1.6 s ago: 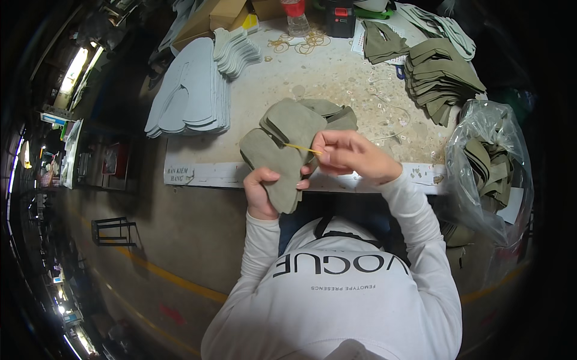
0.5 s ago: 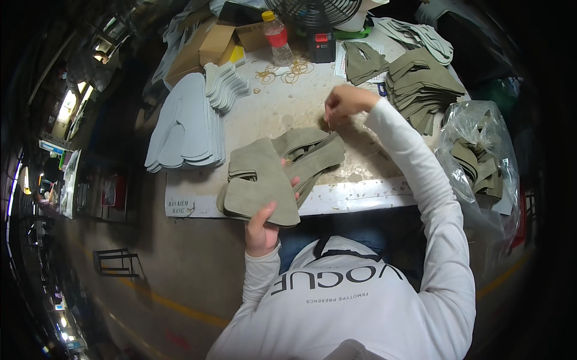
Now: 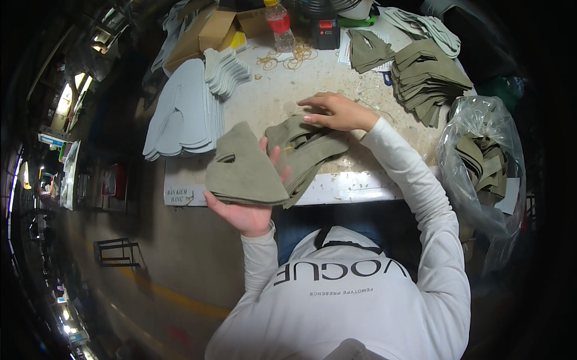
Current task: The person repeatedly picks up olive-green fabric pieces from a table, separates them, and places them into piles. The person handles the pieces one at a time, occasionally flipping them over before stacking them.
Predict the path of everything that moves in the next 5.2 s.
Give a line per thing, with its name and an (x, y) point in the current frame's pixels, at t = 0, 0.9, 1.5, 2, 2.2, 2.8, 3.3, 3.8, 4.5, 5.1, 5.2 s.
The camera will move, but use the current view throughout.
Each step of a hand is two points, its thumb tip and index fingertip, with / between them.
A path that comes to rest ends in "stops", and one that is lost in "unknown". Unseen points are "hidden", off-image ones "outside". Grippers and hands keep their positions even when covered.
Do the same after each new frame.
stack of small olive fabric pieces: (243, 171) (244, 155) (240, 159) (237, 160) (237, 161) (239, 164) (259, 162) (245, 118) (284, 81) stops
stack of small olive fabric pieces: hidden hidden hidden hidden hidden hidden (302, 131) (330, 71) (317, 75) (311, 70) (313, 75)
left hand: (202, 191)/(238, 141) (214, 182)/(246, 141) (219, 182)/(238, 145) (223, 187)/(239, 150) (216, 198)/(234, 151) (221, 195)/(241, 149) (248, 167)/(261, 142) (240, 113)/(251, 103) (287, 93)/(281, 94) outside outside
right hand: (304, 118)/(301, 105) (264, 183)/(249, 153) (268, 170)/(255, 159) (273, 175)/(262, 161) (273, 182)/(262, 167) (273, 182)/(246, 153) (309, 115)/(304, 83) (344, 59)/(334, 48) (319, 80)/(326, 70) (310, 88)/(308, 79) (310, 77)/(306, 59)

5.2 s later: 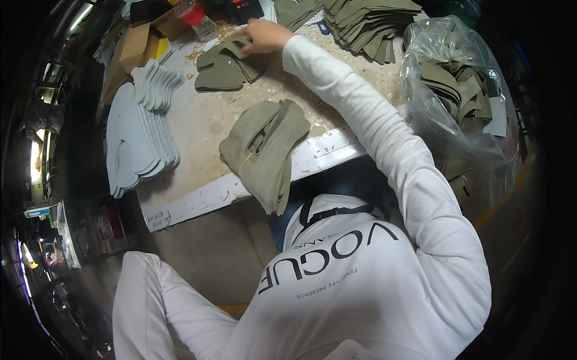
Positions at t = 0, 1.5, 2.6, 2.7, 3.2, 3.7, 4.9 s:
stack of large forked olive fabric pieces: (264, 148) (258, 145) (266, 152) (258, 162) (191, 230) (220, 156) (221, 152)
yellow rubber band: (250, 157) (239, 159) (243, 106) (266, 122) (276, 78) hidden hidden
left hand: outside (259, 183)/(259, 192) (279, 166)/(243, 144) (265, 174)/(251, 157) (168, 254)/(177, 210) (209, 173)/(214, 144) (223, 169)/(221, 150)
right hand: (242, 55)/(233, 39) (261, 171)/(244, 159) (235, 102)/(242, 102) (243, 99)/(250, 100) (271, 78)/(275, 75) (224, 100)/(213, 91) (246, 150)/(235, 137)

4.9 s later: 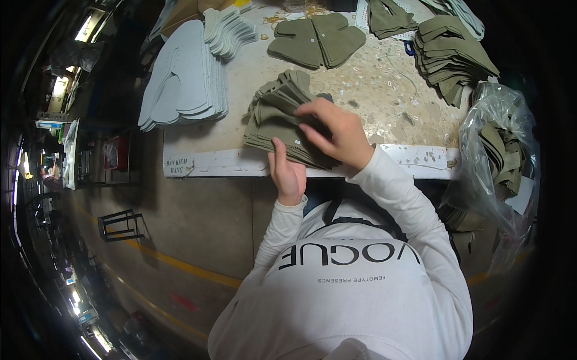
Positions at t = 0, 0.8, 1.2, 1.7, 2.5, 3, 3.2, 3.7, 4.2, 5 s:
stack of large forked olive fabric pieces: (287, 121) (249, 146) (162, 218) (165, 223) (280, 102) stops
stack of large forked olive fabric pieces: hidden (356, 75) (243, 150) (230, 147) (238, 140) stops
forked olive fabric piece: hidden hidden hidden hidden hidden hidden hidden (228, 140) (227, 112) (336, 116)
forked olive fabric piece: hidden hidden hidden hidden hidden hidden hidden (281, 104) (352, 57) (395, 135)
left hand: (272, 139)/(274, 120) (229, 157)/(230, 130) (151, 228)/(147, 203) (157, 229)/(155, 200) (259, 130)/(239, 106) (263, 168)/(248, 146) (254, 165)/(248, 149) (208, 146)/(207, 143) (206, 81)/(202, 80) (373, 153)/(377, 136)
right hand: (305, 129)/(301, 113) (358, 58)/(339, 31) (253, 136)/(233, 111) (262, 135)/(252, 107) (329, 134)/(319, 114) (299, 141)/(273, 119) (300, 142)/(279, 120) (294, 141)/(284, 133) (369, 37)/(368, 35) (399, 175)/(397, 159)

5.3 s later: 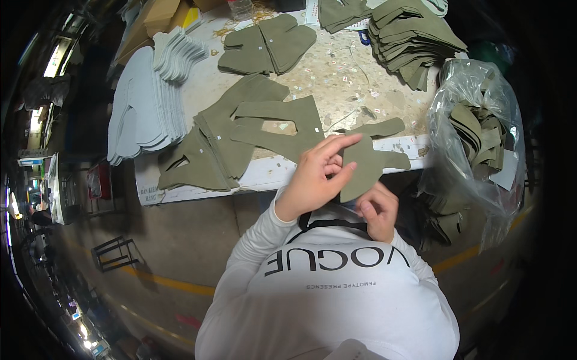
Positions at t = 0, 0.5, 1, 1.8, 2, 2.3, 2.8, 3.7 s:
forked olive fabric piece: (365, 157) (356, 121) (347, 121) (350, 126) (349, 123) (346, 128) stops
left hand: (350, 168)/(359, 139) (342, 151)/(339, 118) (333, 151)/(334, 127) (325, 180)/(328, 165) (331, 184)/(334, 166) (276, 110)/(271, 93) (234, 64)/(221, 60) (236, 48)/(237, 39)
right hand: (365, 196)/(359, 195) (404, 96)/(379, 85) (359, 83)/(366, 77) (345, 129)/(340, 101) (334, 148)/(328, 114) (336, 87)/(330, 69) (310, 36)/(313, 26) (304, 28)/(298, 16)

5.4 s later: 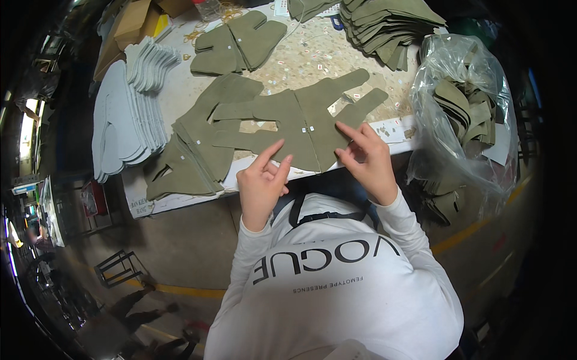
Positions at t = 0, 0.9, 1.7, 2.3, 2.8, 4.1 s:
forked olive fabric piece: (275, 128) (262, 119) (282, 129) (408, 116) (364, 112) (393, 84)
forked olive fabric piece: (330, 112) (334, 122) (235, 140) (288, 137) (284, 137) (282, 148)
left hand: (287, 160)/(282, 146) (296, 129)/(300, 109) (216, 156)/(211, 131) (264, 153)/(259, 128) (249, 170)/(249, 152) (255, 171)/(252, 145)
right hand: (339, 153)/(337, 125) (333, 165)/(331, 147) (298, 131)/(304, 86) (430, 124)/(416, 85) (393, 118)/(368, 77) (398, 91)/(382, 61)

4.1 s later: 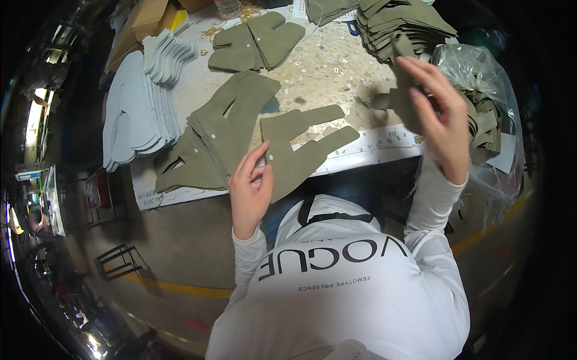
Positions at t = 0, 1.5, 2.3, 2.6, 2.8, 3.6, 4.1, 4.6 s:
forked olive fabric piece: (406, 90) (407, 6) hidden hidden hidden hidden hidden hidden
forked olive fabric piece: (296, 147) (406, 8) hidden hidden hidden hidden hidden hidden
forked olive fabric piece: hidden hidden (232, 114) (230, 116) (249, 135) (356, 112) (352, 115) (353, 122)
left hand: (268, 168)/(267, 142) (289, 148)/(292, 135) (236, 149)/(219, 154) (236, 146)/(224, 140) (246, 156)/(218, 129) (331, 142)/(322, 104) (218, 190)/(207, 168) (207, 186)/(204, 173)
right hand: (411, 96)/(397, 67) (426, 12)/outside (324, 170)/(310, 157) (281, 179)/(273, 174) (263, 137)/(243, 143) (410, 76)/(400, 58) (330, 129)/(335, 98) (325, 173)/(321, 128)

